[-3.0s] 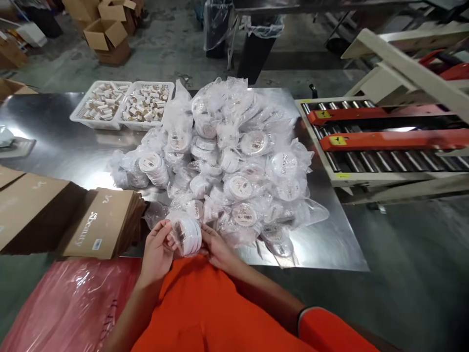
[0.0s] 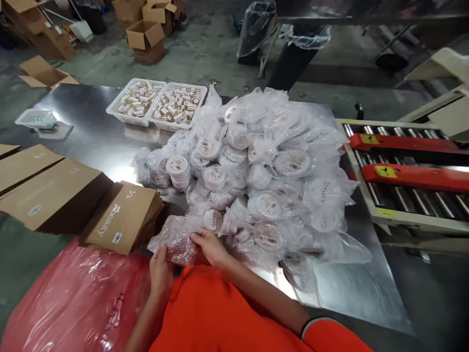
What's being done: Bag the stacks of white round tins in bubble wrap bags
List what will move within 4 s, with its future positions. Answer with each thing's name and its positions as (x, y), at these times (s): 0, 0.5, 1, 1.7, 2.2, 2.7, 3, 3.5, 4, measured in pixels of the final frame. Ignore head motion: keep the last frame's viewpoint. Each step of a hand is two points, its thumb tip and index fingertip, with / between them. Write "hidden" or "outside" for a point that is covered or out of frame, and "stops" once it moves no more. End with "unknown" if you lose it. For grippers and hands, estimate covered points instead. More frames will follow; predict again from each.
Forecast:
clear bubble wrap bag: (176, 240) (190, 246) (162, 240) (170, 223) (159, 231) (175, 240) (174, 243) (188, 234) (190, 249)
stack of white round tins: (178, 168) (178, 168) (178, 168) (178, 169) (188, 206) (195, 232) (196, 238) (202, 233) (198, 245)
right hand: (189, 232)/(190, 242) (183, 261)/(194, 260) (184, 195)/(189, 190) (173, 169)/(188, 160) (191, 205)/(190, 199) (195, 237)/(200, 222) (191, 254)/(195, 226) (202, 242)/(203, 217) (196, 258)/(194, 232)

